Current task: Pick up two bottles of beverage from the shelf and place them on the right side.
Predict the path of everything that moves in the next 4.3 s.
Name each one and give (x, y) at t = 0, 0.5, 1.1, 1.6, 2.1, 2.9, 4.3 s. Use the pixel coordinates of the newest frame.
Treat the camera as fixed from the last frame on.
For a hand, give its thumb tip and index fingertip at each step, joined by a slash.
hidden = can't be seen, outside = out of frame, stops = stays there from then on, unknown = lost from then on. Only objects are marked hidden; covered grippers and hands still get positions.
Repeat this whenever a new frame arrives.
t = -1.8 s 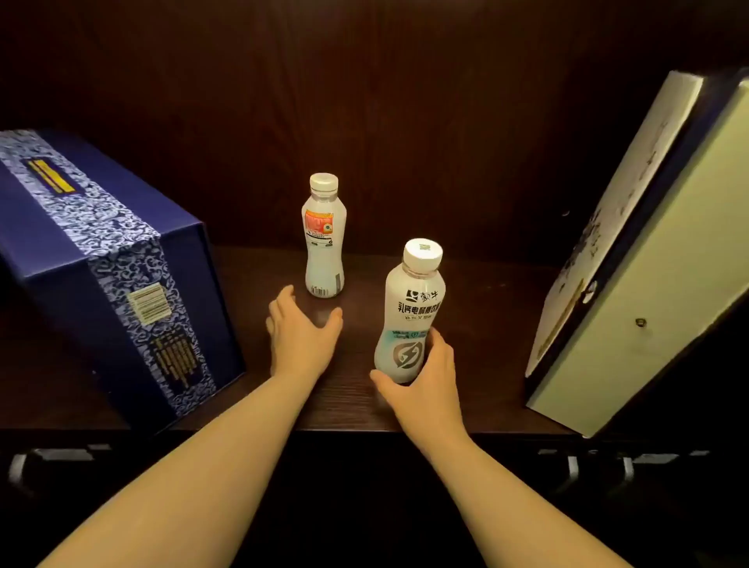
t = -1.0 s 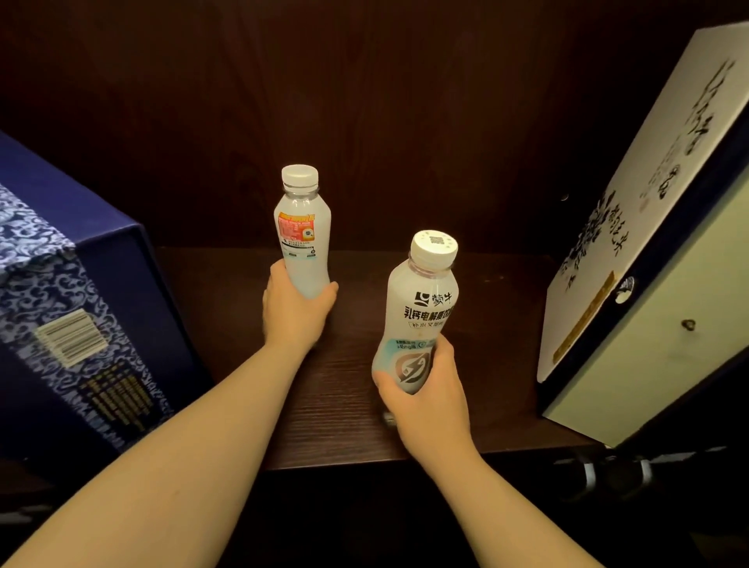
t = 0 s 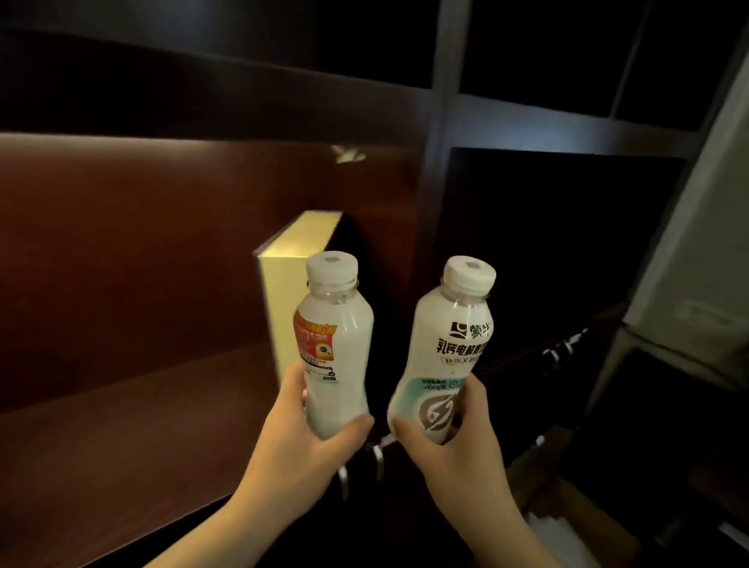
white drink bottle: (334, 349) (560, 314) (522, 278) (506, 290) (496, 286) (493, 288) (521, 306)
white drink bottle: (447, 351) (615, 345) (557, 294) (541, 298) stops
left hand: (366, 427)/(337, 371) (580, 363)/(545, 325) (537, 308)/(513, 289) (517, 314)/(496, 298) (510, 307)/(485, 296) (509, 309)/(482, 299) (530, 334)/(514, 313)
right hand: (392, 426)/(435, 367) (591, 392)/(613, 357) (545, 324)/(558, 300) (535, 324)/(543, 302) (532, 325)/(536, 303) (531, 325)/(534, 304) (534, 331)/(542, 303)

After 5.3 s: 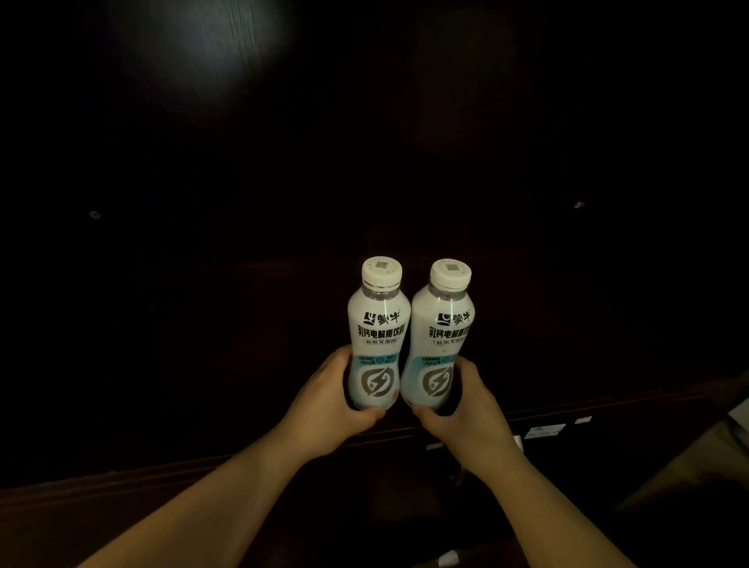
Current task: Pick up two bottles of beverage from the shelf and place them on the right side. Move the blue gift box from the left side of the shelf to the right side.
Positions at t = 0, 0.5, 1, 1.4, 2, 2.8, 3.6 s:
left hand: (389, 412)/(373, 348) (389, 417)/(369, 350) (388, 415)/(367, 346) (390, 415)/(365, 343) (392, 416)/(373, 349) (363, 414)/(327, 353) unknown
right hand: (410, 411)/(438, 357) (413, 409)/(436, 353) (413, 410)/(439, 350) (411, 409)/(440, 349) (418, 408)/(444, 353) (414, 417)/(465, 356) outside

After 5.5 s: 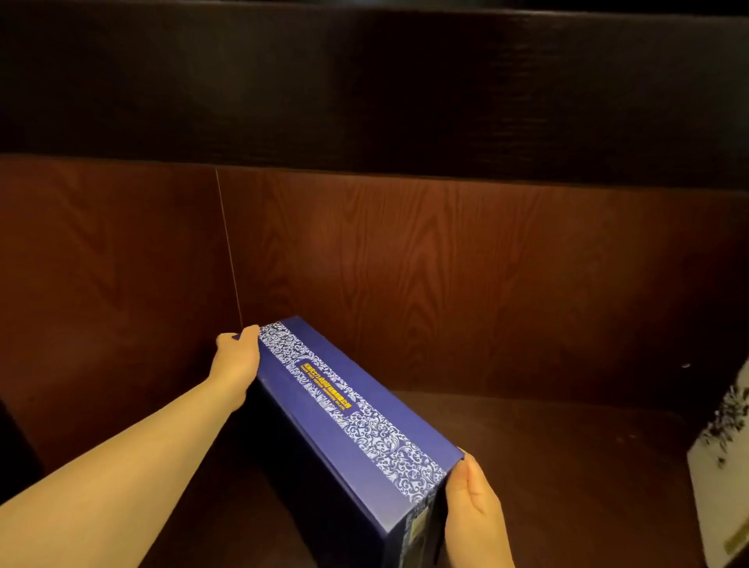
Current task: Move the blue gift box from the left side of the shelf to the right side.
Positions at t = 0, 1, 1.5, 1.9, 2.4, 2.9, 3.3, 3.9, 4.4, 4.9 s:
blue gift box with patterned band: hidden hidden hidden hidden (391, 452) (392, 461) (392, 474) (383, 495) (379, 502) (357, 509)

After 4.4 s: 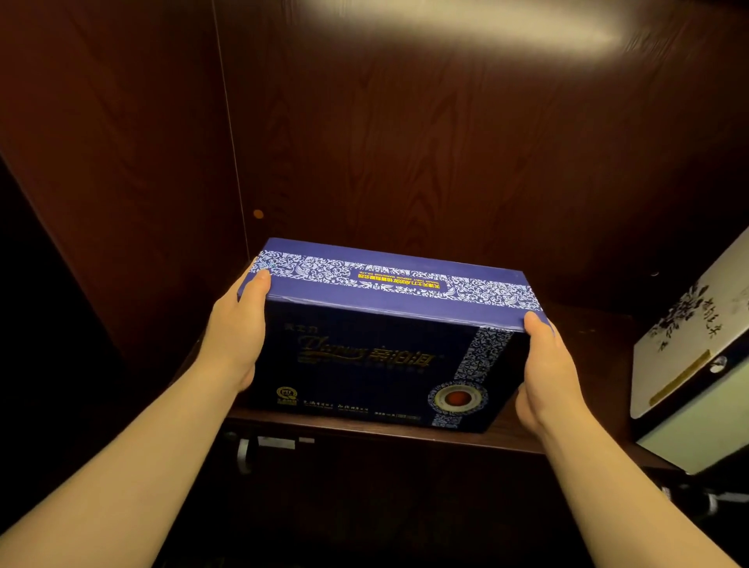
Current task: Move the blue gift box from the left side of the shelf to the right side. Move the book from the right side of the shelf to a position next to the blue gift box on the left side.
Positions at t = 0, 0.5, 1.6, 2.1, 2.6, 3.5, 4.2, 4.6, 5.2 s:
blue gift box with patterned band: (389, 336) (369, 340) (370, 338) (369, 338) (365, 336) (381, 342) stops
white and blue book-shaped box: (696, 357) (696, 357) (696, 357) (696, 357) (696, 357) (696, 357) (696, 357) (696, 357) outside
left hand: (266, 271)/(280, 267) (241, 271)/(258, 267) (242, 271)/(261, 266) (242, 270)/(260, 266) (245, 270)/(231, 241) (455, 353)/(453, 260) outside outside/(742, 189) outside
right hand: (525, 314)/(515, 305) (505, 320)/(496, 307) (507, 318)/(497, 304) (504, 320)/(496, 308) (506, 317)/(497, 305) (647, 374)/(652, 363) outside outside outside

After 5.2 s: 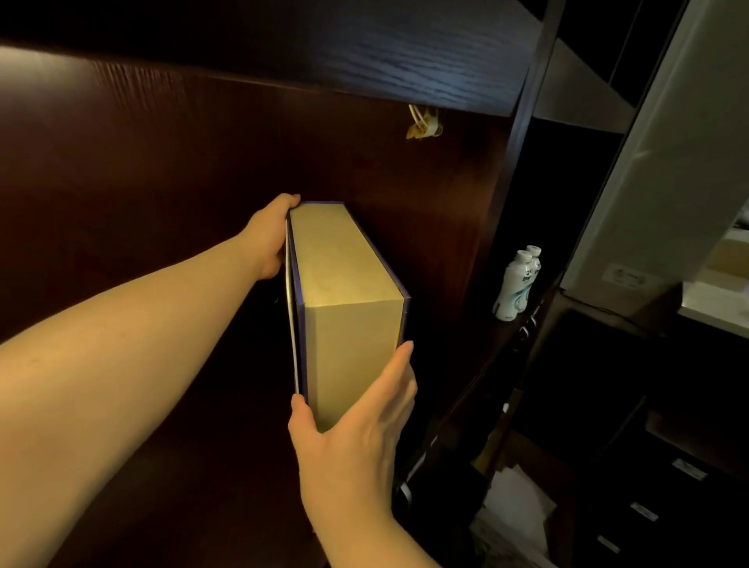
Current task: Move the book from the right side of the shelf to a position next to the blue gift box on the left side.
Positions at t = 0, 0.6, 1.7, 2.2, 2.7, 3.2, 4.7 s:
white and blue book-shaped box: (348, 328) (293, 361) (156, 553) outside outside outside outside
left hand: (305, 196)/(308, 212) (172, 170)/(189, 199) outside unknown
right hand: (283, 396)/(416, 348) (298, 396)/(397, 303) (269, 378)/(250, 326) (286, 363)/(250, 339) (287, 381)/(255, 346) (279, 406)/(227, 354) (283, 412)/(230, 359)

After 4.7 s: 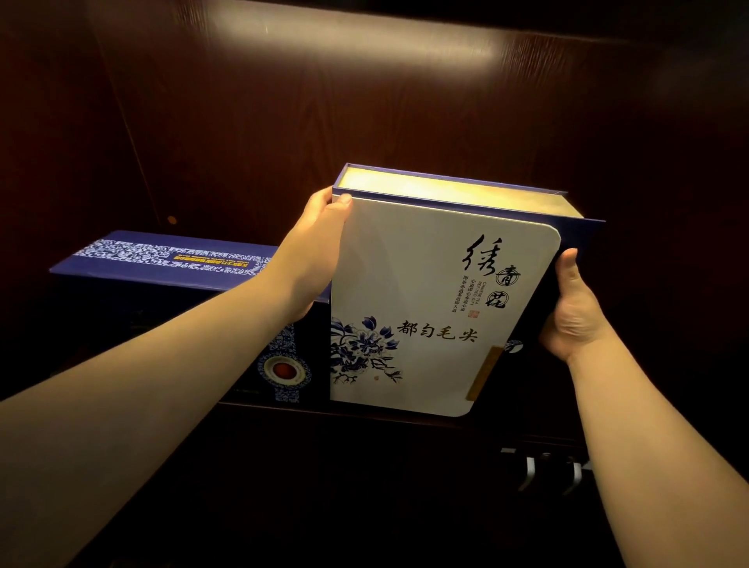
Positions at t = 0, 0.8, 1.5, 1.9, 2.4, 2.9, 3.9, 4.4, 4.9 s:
white and blue book-shaped box: (442, 293) (442, 292) (442, 292) (443, 294) (447, 294) (453, 292) (467, 291) (461, 293) (461, 295)
left hand: (338, 198)/(348, 190) (346, 211)/(346, 186) (354, 222)/(340, 186) (319, 231)/(304, 197) (54, 260)/(30, 261) (78, 271)/(87, 273) (227, 228)/(206, 198) (378, 259)/(368, 232) (378, 262)/(366, 233)
right hand: (555, 243)/(519, 240) (556, 240)/(512, 243) (554, 242)/(543, 244) (554, 253)/(547, 252) (539, 295)/(531, 295) (536, 294)/(524, 301) (556, 309)/(545, 310) (558, 314)/(550, 316) (562, 314)/(555, 317)

